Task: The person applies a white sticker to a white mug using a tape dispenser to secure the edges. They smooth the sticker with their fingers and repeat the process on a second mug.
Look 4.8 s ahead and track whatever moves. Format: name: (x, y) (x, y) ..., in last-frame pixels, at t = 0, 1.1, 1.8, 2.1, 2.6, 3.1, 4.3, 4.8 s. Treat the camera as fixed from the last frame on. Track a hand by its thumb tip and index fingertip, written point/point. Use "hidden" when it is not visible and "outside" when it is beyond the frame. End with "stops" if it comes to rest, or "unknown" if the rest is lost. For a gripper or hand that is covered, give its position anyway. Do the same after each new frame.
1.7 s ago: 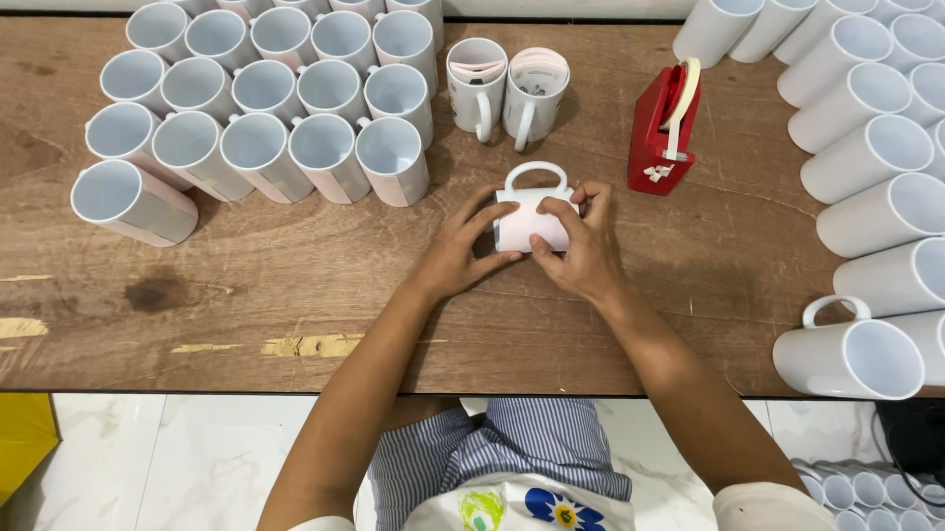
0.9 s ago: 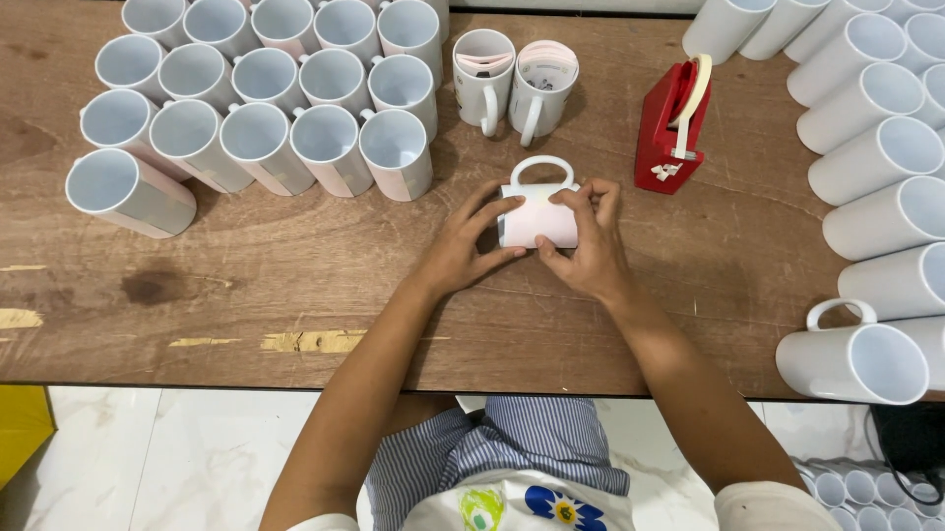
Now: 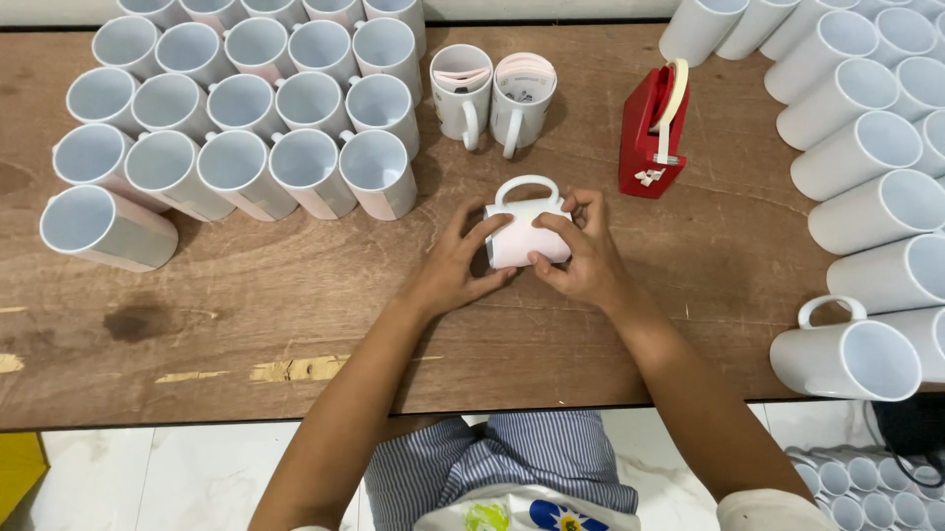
right hand: (529, 254)/(539, 223) (539, 260)/(536, 219) (535, 256)/(536, 216) (536, 255)/(537, 215) (528, 247)/(531, 204) (524, 247)/(539, 208) (528, 246)/(535, 222) (528, 243)/(537, 221)

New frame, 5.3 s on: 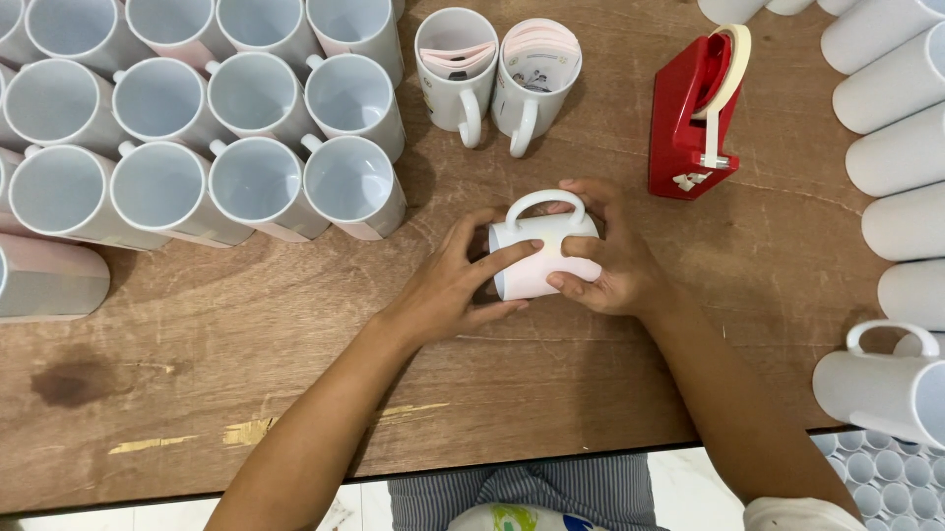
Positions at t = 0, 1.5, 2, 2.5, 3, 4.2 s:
white ceramic mug: (545, 252) (541, 247) (558, 247) (515, 242) (518, 244) (507, 247)
left hand: (525, 305)/(538, 245) (517, 294)/(507, 219) (518, 300)/(516, 291) (473, 256)/(479, 248) (498, 277)/(489, 247) (508, 274)/(507, 272)
right hand: (549, 276)/(562, 254) (554, 299)/(576, 207) (609, 254)/(601, 182) (547, 295)/(564, 211) (552, 268)/(562, 215) (560, 74)/(572, 58)

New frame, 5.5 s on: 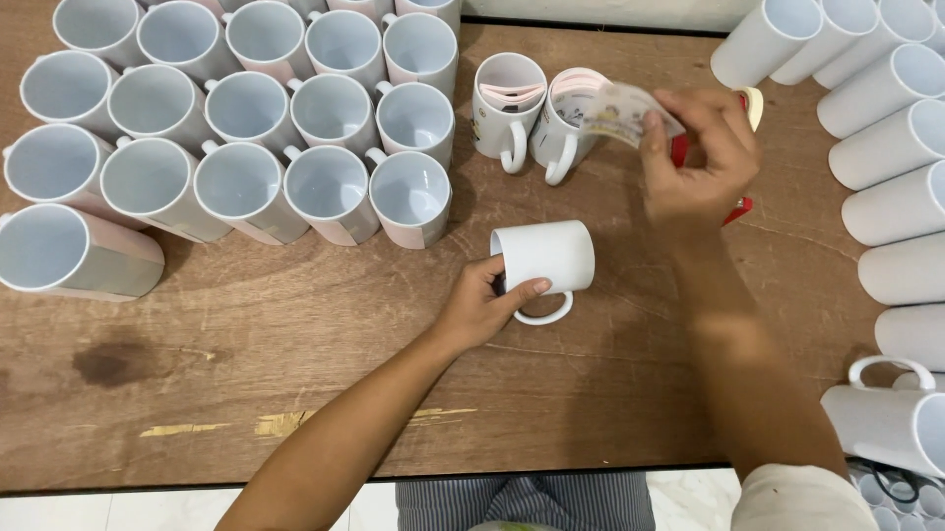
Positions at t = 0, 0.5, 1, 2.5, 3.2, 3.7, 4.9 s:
printed paper sticker with pale pink back: (629, 115) (619, 204) (578, 227) (553, 262) stops
left hand: (545, 287)/(541, 281) (551, 282)/(540, 282) (547, 278)/(540, 283) (552, 286)/(528, 228) (549, 296)/(528, 234) stops
right hand: (654, 111)/(659, 94) (645, 190)/(660, 181) (579, 247)/(584, 235) (559, 291)/(565, 231) stops

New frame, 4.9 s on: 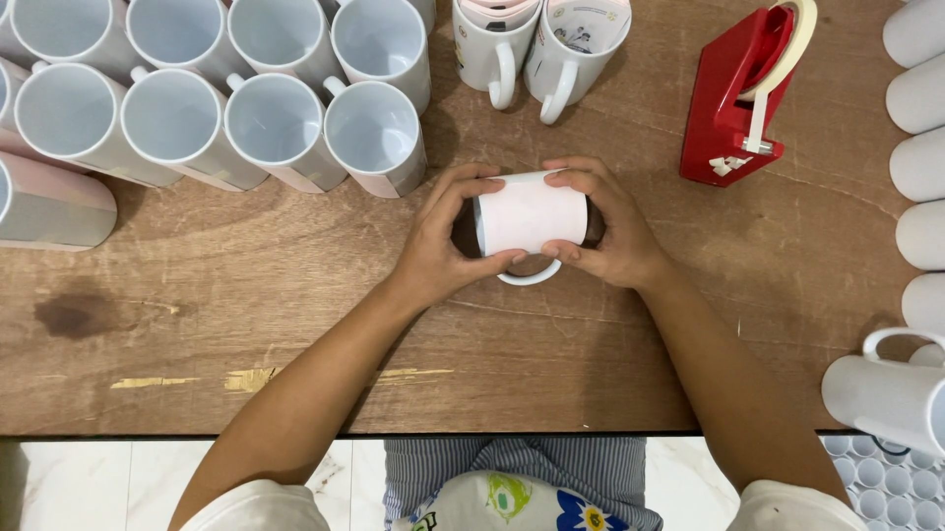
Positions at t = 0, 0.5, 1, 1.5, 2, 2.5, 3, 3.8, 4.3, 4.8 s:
small piece of tape: hidden hidden hidden hidden hidden (747, 158) (786, 152) (534, 162) (524, 169) (515, 176)
right hand: (541, 249)/(549, 179) (543, 250)/(548, 179) (795, 121)/(785, 126) (747, 129)/(748, 131) (752, 139)/(762, 134) (740, 160)/(799, 142) (780, 158)/(821, 131) (534, 155)/(536, 151) (519, 172)/(524, 167) (520, 170)/(522, 135)

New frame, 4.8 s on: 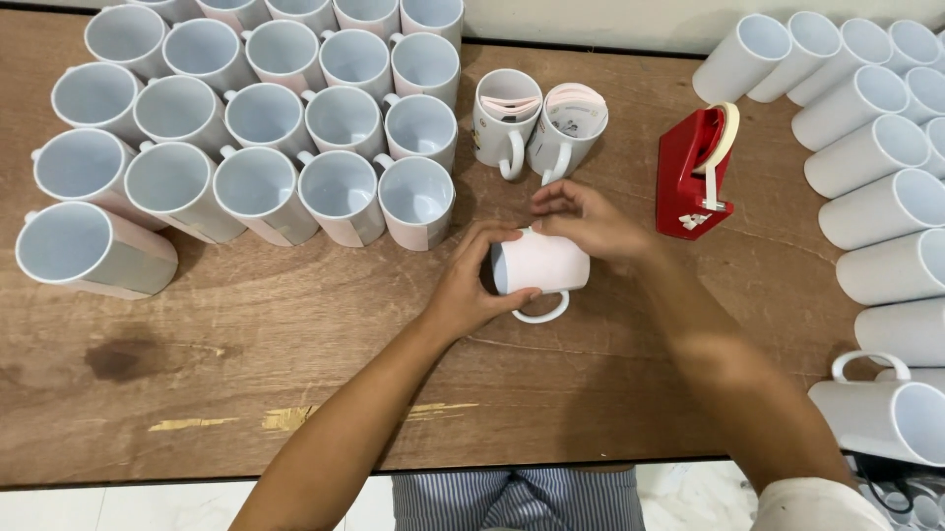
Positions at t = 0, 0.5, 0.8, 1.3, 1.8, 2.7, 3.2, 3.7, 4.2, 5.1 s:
small piece of tape: hidden hidden hidden (707, 193) (726, 194) (755, 215) (576, 277) (550, 285) (549, 288) hidden
right hand: (535, 226)/(532, 200) (534, 213)/(526, 208) (721, 205)/(724, 208) (713, 189)/(714, 194) (728, 198)/(742, 188) (755, 217)/(777, 214) (575, 282)/(608, 284) (555, 292)/(592, 313) (552, 288)/(587, 313) (551, 298)/(599, 306)

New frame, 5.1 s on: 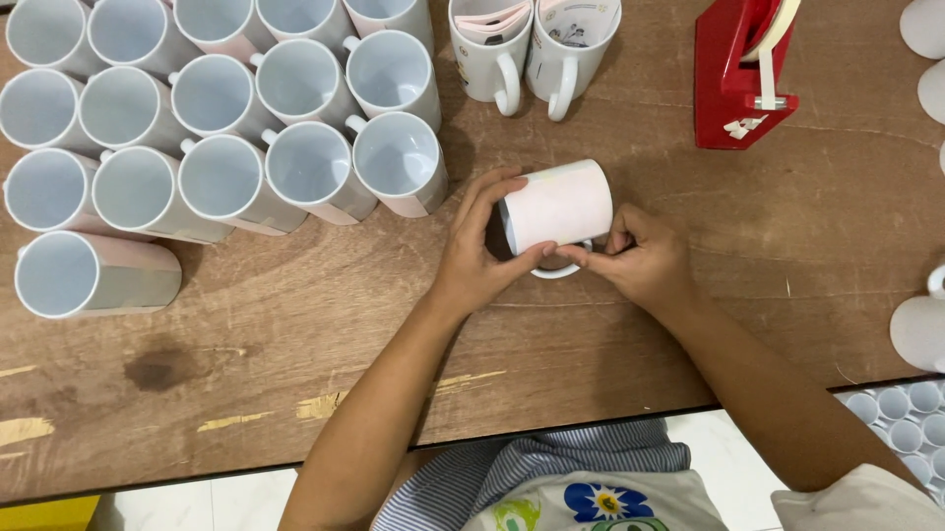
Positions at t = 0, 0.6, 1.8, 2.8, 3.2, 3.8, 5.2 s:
left hand: (555, 245)/(525, 180) (549, 240)/(498, 195) (566, 249)/(547, 199) (556, 252)/(537, 195) stops
right hand: (568, 249)/(624, 252) (592, 225)/(635, 149) (573, 244)/(594, 150) (571, 244)/(591, 154) stops

